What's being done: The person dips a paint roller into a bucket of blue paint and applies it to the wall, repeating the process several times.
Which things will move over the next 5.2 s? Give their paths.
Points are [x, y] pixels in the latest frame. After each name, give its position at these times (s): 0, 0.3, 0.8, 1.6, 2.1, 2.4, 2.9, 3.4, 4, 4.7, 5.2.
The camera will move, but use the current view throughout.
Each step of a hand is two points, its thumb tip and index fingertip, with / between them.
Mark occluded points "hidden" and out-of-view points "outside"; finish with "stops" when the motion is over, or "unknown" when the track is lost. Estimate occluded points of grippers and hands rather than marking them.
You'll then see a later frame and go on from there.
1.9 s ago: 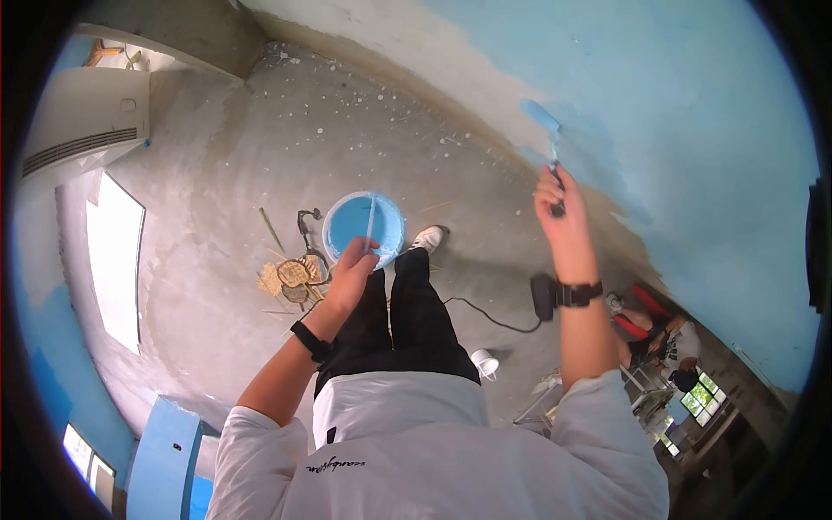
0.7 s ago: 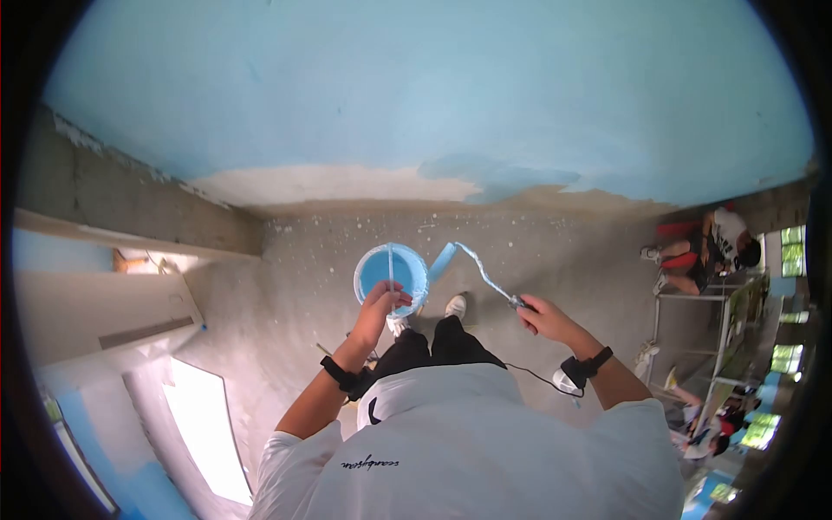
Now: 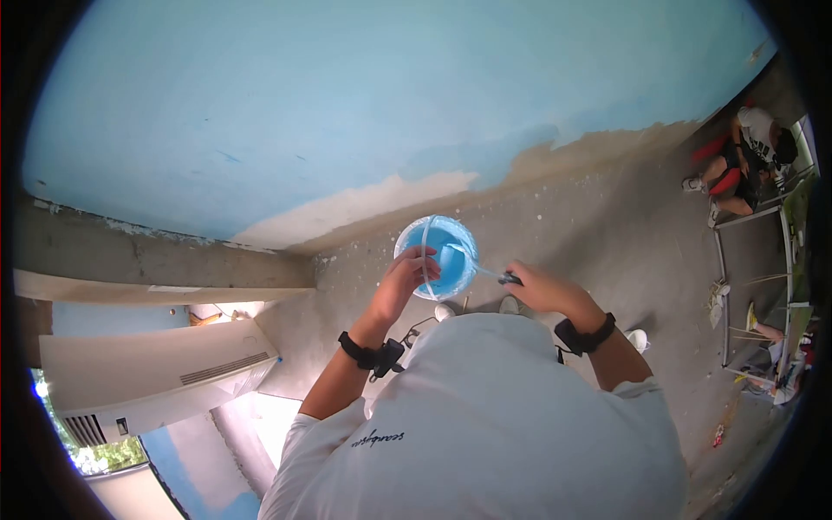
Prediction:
bucket of blue paint: [437, 257] [483, 262] [525, 264] [508, 263] [455, 274] [395, 287] [314, 313] [288, 318] [298, 265] [311, 255] [297, 318]
small paint roller: [476, 265] [500, 266] [545, 268] [523, 269] [489, 280] [449, 286] [384, 310] [361, 279] [359, 248] [403, 180] [406, 187]
left hand: [421, 261]/[437, 254] [465, 265]/[475, 259] [501, 269]/[511, 260] [488, 279]/[493, 263] [432, 286]/[441, 271] [379, 299]/[393, 284] [312, 317]/[330, 300] [284, 319]/[298, 303] [282, 271]/[298, 263] [292, 270]/[303, 266] [276, 334]/[286, 329]
right hand: [512, 286]/[514, 276] [524, 284]/[527, 275] [589, 286]/[586, 275] [570, 288]/[571, 280] [541, 293]/[541, 283] [501, 304]/[500, 290] [419, 327]/[425, 319] [399, 303]/[407, 306] [394, 267]/[401, 270] [416, 193]/[412, 201] [411, 191]/[407, 196]

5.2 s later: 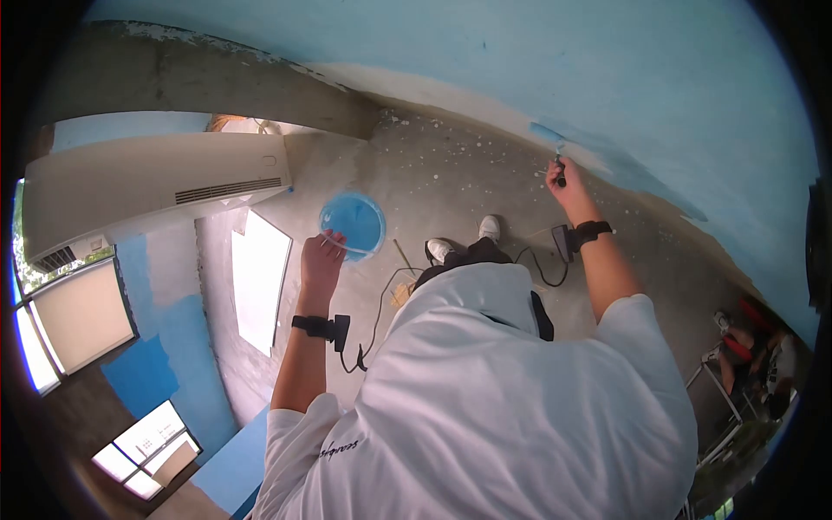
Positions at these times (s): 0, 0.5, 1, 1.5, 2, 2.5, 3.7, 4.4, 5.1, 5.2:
bucket of blue paint: [352, 225] [350, 236] [358, 216] [342, 219] [304, 213] [310, 189] [461, 168] [471, 173] stops
small paint roller: [558, 151] [582, 161] [573, 158] [529, 137] [533, 144] [524, 147] [555, 150] stops
left hand: [317, 236]/[331, 230] [313, 249]/[323, 242] [309, 236]/[324, 227] [297, 234]/[313, 224] [271, 219]/[288, 213] [301, 192]/[312, 189] [458, 170]/[456, 167] [475, 176]/[472, 174] stops
right hand: [559, 158]/[552, 162] [582, 175]/[576, 178] [572, 175]/[565, 178] [528, 144]/[526, 149] [533, 153]/[529, 158] [523, 164]/[517, 168] [533, 174]/[532, 173] [535, 168]/[531, 165] stops

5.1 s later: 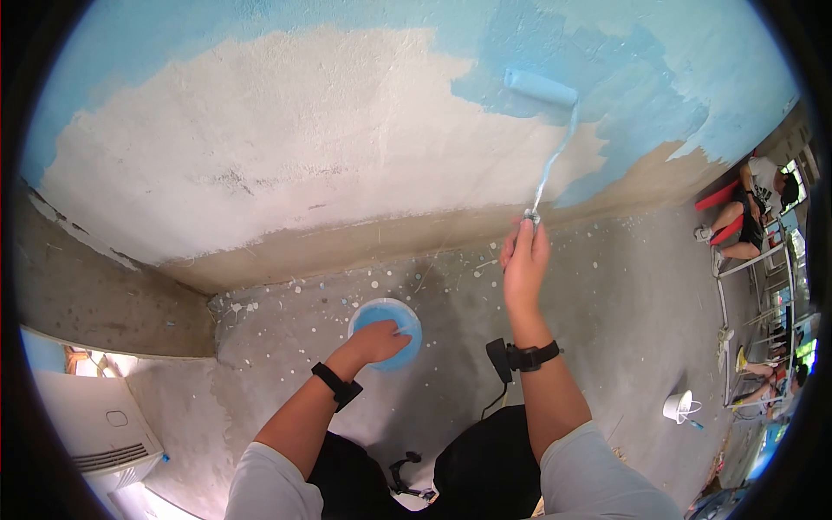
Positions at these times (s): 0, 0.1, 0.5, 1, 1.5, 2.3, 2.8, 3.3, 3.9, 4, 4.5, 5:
small paint roller: [556, 149] [554, 154] [558, 151] [550, 159] [535, 163] [521, 173] [517, 174] [520, 164] [507, 176] [507, 173] [477, 221] [474, 275]
right hand: [525, 220]/[512, 223] [524, 223]/[512, 226] [526, 222]/[515, 226] [522, 225]/[512, 228] [515, 228]/[502, 231] [503, 234]/[488, 240] [498, 233]/[487, 241] [498, 228]/[487, 237] [487, 233]/[477, 245] [487, 229]/[476, 243] [475, 269]/[482, 274] [483, 311]/[496, 317]

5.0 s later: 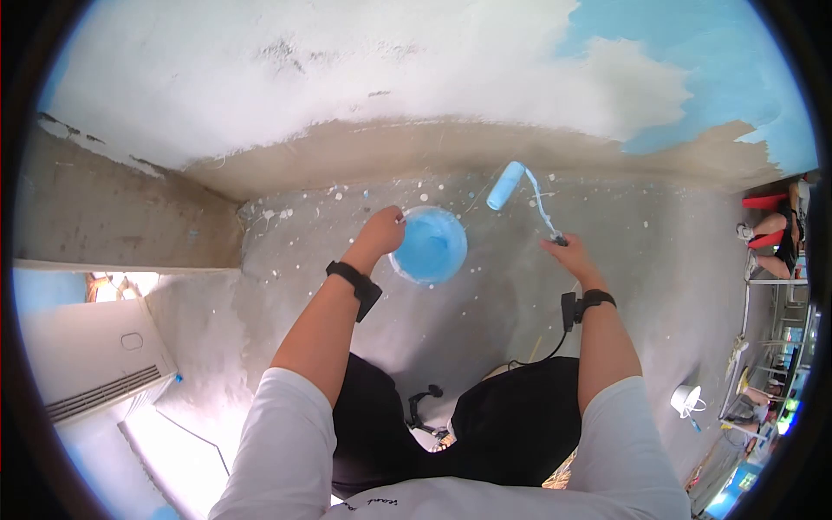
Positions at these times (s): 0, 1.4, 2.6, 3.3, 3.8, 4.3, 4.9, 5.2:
small paint roller: [537, 201] [451, 239] [452, 230] [468, 236] [469, 244] [474, 242] stops
right hand: [542, 242]/[553, 251] [485, 252]/[479, 248] [494, 248]/[481, 234] [514, 251]/[527, 253] [505, 251]/[514, 263] [515, 259]/[521, 264] [512, 255]/[524, 262] [513, 257]/[528, 265]

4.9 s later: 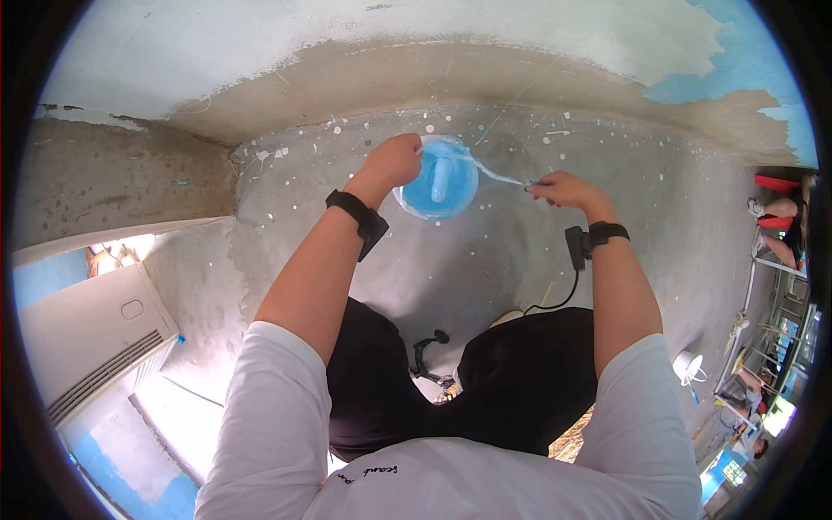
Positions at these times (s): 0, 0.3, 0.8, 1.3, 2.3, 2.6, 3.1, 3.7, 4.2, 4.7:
small paint roller: [484, 169] [489, 173] [489, 172] [522, 162] [720, 74] [736, 73] [685, 107] [719, 101] [689, 119] [742, 112]
right hand: [528, 190]/[540, 200] [529, 193]/[544, 203] [529, 191]/[543, 201] [549, 200]/[561, 213] [695, 115]/[672, 119] [717, 115]/[696, 118] [678, 146]/[662, 157] [708, 133]/[690, 143] [685, 154]/[672, 170] [729, 142]/[711, 144]

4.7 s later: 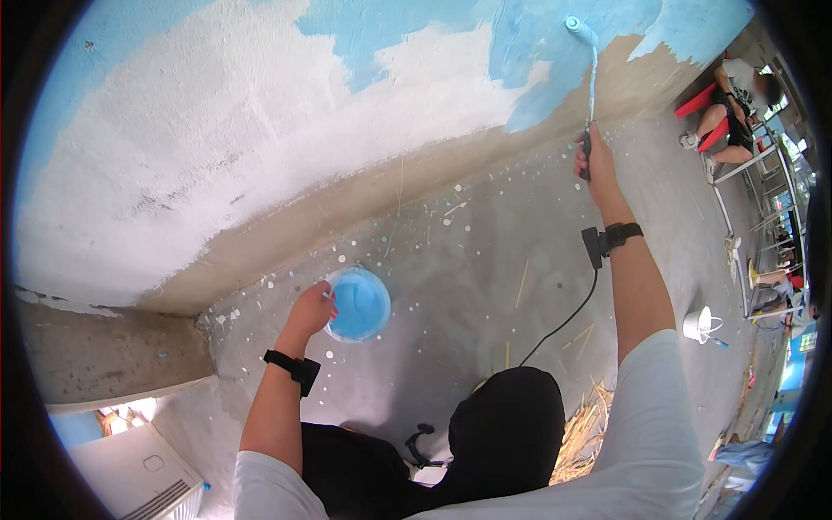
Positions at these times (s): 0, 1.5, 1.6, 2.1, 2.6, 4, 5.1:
small paint roller: [593, 84] [584, 77] [592, 61] [544, 98] [579, 36] [526, 131] [514, 124]
right hand: [594, 125]/[578, 141] [580, 122]/[565, 144] [586, 110]/[569, 132] [544, 153]/[537, 177] [576, 99]/[563, 124] [534, 177]/[529, 202] [509, 152]/[487, 174]

